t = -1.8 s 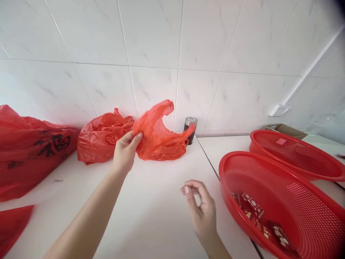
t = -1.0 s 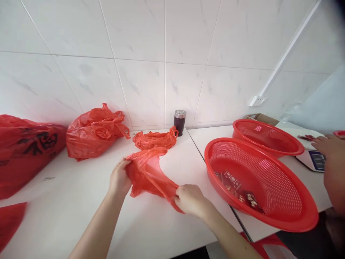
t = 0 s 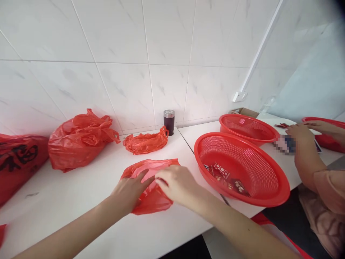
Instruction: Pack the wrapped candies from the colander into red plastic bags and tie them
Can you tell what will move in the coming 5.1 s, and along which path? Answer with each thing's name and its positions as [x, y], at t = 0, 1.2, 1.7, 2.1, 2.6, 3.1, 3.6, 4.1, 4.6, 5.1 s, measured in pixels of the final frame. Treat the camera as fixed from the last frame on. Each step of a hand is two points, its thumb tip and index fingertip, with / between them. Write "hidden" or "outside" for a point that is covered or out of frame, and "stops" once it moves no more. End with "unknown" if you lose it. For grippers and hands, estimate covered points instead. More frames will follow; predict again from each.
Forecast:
red plastic bag: [151, 189] [160, 195] [156, 197] [166, 201] [167, 190] [164, 194] [166, 197] [162, 196] [147, 171] [140, 167]
handful of red wrapped candies: [220, 174] [220, 174] [220, 174] [194, 179] [159, 186] [164, 191] [164, 191] [164, 191] hidden hidden
small handful of red wrapped candies: [239, 187] [239, 187] [239, 187] [239, 187] [239, 187] [213, 159] [212, 147] [169, 199] hidden hidden
left hand: [133, 199]/[154, 180] [141, 199]/[155, 196] [125, 201]/[137, 186] [140, 186]/[143, 178] [147, 179]/[146, 168] [141, 188]/[143, 174] [144, 197]/[141, 186] [135, 187]/[132, 195] [97, 147]/[114, 143] unknown
right hand: [163, 179]/[159, 181] [171, 206]/[162, 178] [222, 184]/[206, 163] unknown

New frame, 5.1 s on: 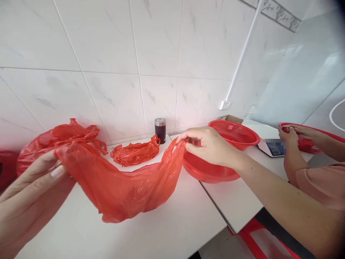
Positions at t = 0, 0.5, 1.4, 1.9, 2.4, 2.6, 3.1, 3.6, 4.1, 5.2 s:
red plastic bag: [127, 186] [130, 219] [134, 200] [130, 212] [125, 203] [128, 204] [136, 193] [138, 187] stops
right hand: [186, 145]/[177, 147] [119, 163]/[104, 156] [137, 171]/[131, 171] [158, 167]/[166, 174] [141, 174]/[142, 173] [140, 184]/[139, 185] [154, 175]/[154, 178] [151, 161]/[148, 165] [159, 158]/[158, 157] [155, 162]/[155, 162]

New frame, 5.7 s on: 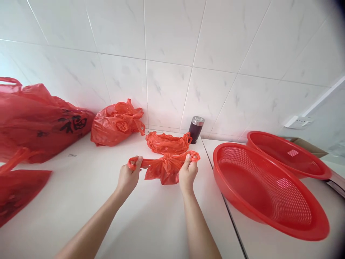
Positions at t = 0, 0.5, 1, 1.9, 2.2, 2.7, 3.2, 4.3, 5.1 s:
red plastic bag: [165, 168] [170, 178] [58, 201] [54, 179] stops
red plastic bag: hidden hidden hidden hidden [184, 153] [191, 150] [178, 155] [154, 201] [174, 216]
bundle of empty red plastic bags: [168, 142] [168, 142] [168, 142] [171, 144] [169, 151] [172, 164] [169, 130] [167, 141] [167, 141]
left hand: [142, 157]/[145, 166] [166, 168]/[168, 167] [71, 175]/[67, 176] [162, 148]/[164, 141] [167, 156]/[169, 157] [160, 161]/[165, 163] [162, 130]/[165, 129] [173, 186]/[172, 183] [145, 196]/[154, 169]
right hand: [190, 155]/[186, 157] [186, 155]/[183, 160] [169, 164]/[170, 166] [167, 165]/[166, 169] [177, 159]/[175, 156] [197, 157]/[197, 158] [193, 159]/[194, 155] [175, 185]/[179, 189] [214, 195]/[206, 186]

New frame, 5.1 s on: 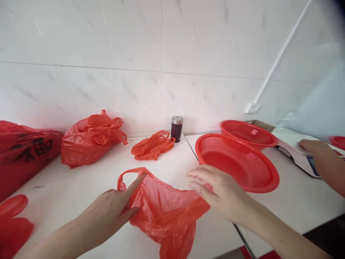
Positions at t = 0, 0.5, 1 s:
red plastic bag: [168, 212] [183, 195] [193, 183]

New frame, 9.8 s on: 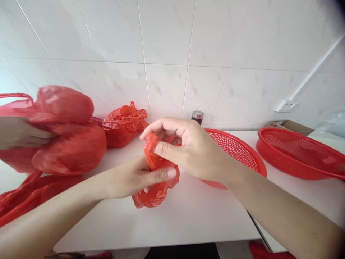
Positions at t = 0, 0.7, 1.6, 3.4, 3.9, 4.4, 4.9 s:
red plastic bag: [155, 180] [165, 186] [152, 196] [148, 193] [126, 201] [91, 207] [91, 207]
left hand: [173, 174]/[170, 171] [157, 178]/[165, 185] [116, 193]/[120, 196] unknown
right hand: [155, 143]/[144, 142] [172, 154]/[163, 153] [178, 173]/[178, 178] [172, 168]/[171, 167] [168, 168]/[167, 169] [167, 170]/[168, 170] [166, 170]/[166, 171]

